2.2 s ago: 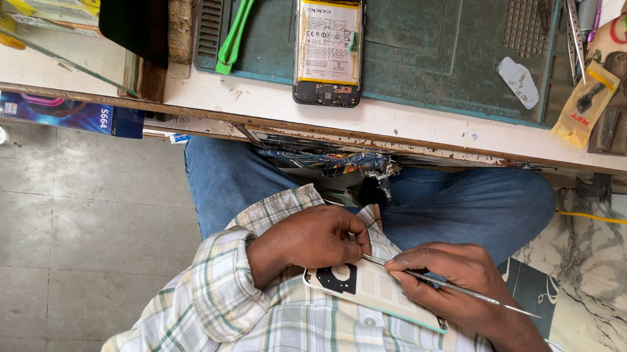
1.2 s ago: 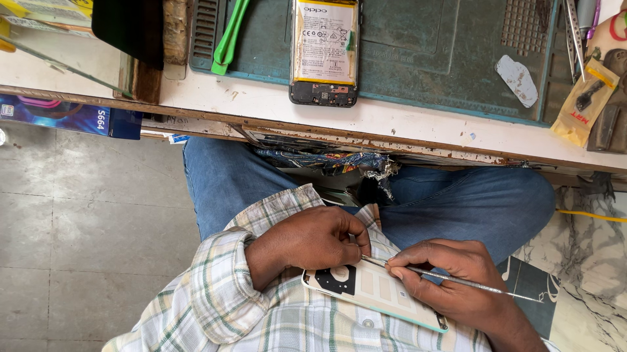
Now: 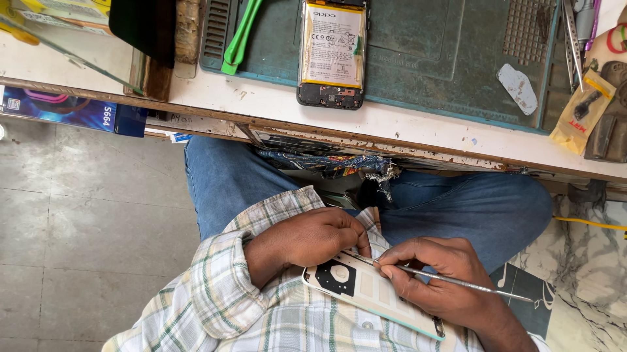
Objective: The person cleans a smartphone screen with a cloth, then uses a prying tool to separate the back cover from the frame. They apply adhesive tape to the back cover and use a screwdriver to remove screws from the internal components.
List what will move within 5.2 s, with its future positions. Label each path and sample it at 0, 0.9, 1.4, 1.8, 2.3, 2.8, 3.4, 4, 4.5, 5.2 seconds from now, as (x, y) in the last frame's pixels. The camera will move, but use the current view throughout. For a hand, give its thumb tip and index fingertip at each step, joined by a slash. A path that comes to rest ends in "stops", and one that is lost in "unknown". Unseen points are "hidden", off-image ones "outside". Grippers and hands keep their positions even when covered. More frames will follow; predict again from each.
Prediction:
metal prying tool: (443, 279) (438, 271) (437, 260) (440, 276) (441, 279) (438, 291) (434, 288) (431, 293) (435, 276) (434, 276)
left hand: (360, 237)/(368, 258) (360, 236)/(367, 253) (361, 241)/(367, 254) (351, 263)/(371, 253) (352, 252)/(372, 253) (352, 249)/(370, 250) (355, 239)/(371, 242) stops
right hand: (387, 275)/(385, 264) (383, 267)/(379, 259) (383, 261)/(379, 253) (382, 271)/(381, 260) (385, 274)/(385, 262) (379, 278)/(381, 268) (379, 277)/(379, 266) (377, 278)/(375, 266) (379, 267)/(380, 258) (381, 269)/(379, 259)

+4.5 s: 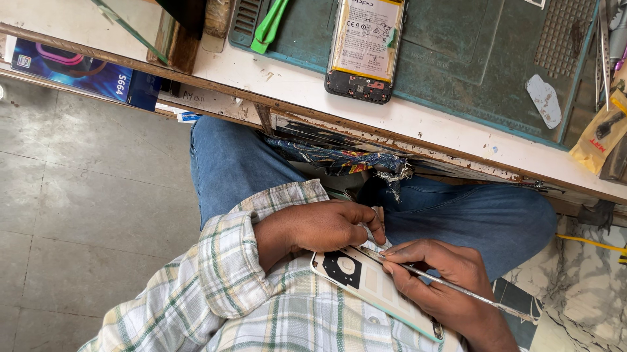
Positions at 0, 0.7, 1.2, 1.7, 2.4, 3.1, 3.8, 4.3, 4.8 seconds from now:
white phone back cover: (378, 286) (377, 288) (378, 290) (378, 291) (378, 291) (378, 292) (403, 276) (398, 255) (398, 262)
metal prying tool: (447, 284) (444, 283) (446, 284) (448, 286) (446, 285) (455, 289) (474, 274) (461, 273) (442, 260)
left hand: (365, 240)/(379, 243) (366, 240)/(381, 242) (365, 242)/(382, 242) (366, 243)/(383, 241) (363, 247)/(380, 243) (365, 248)/(381, 241) (400, 254)/(432, 212) (388, 249)/(377, 236) (388, 245)/(365, 239)
right hand: (390, 269)/(390, 261) (391, 271)/(389, 261) (394, 275)/(391, 262) (394, 273)/(393, 261) (392, 274)/(388, 263) (400, 278)/(399, 270) (431, 269)/(432, 243) (421, 269)/(428, 250) (408, 261)/(408, 233)

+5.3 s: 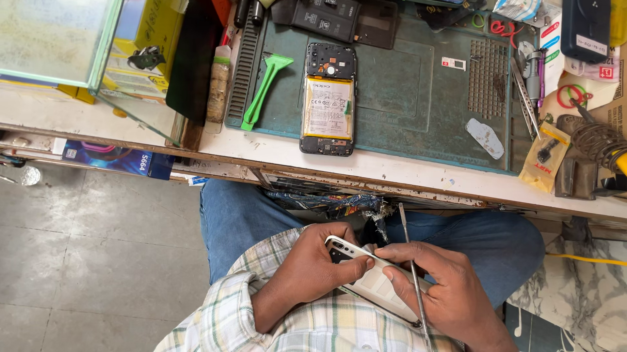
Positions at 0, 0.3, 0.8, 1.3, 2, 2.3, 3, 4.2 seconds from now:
metal prying tool: (414, 276) (413, 277) (414, 276) (414, 277) (414, 272) (414, 266) hidden (490, 137)
left hand: (370, 263)/(355, 263) (371, 264)/(354, 265) (371, 262)/(355, 262) (373, 261)/(353, 264) (373, 257)/(358, 259) (366, 250)/(360, 247) (354, 245)/(350, 246) (362, 246)/(352, 243)
right hand: (386, 275)/(383, 252) (388, 272)/(383, 252) (385, 271)/(381, 246) (385, 272)/(381, 249) (386, 264)/(381, 240) (387, 257)/(384, 236) (467, 211)/(458, 202) (481, 179)/(489, 189)

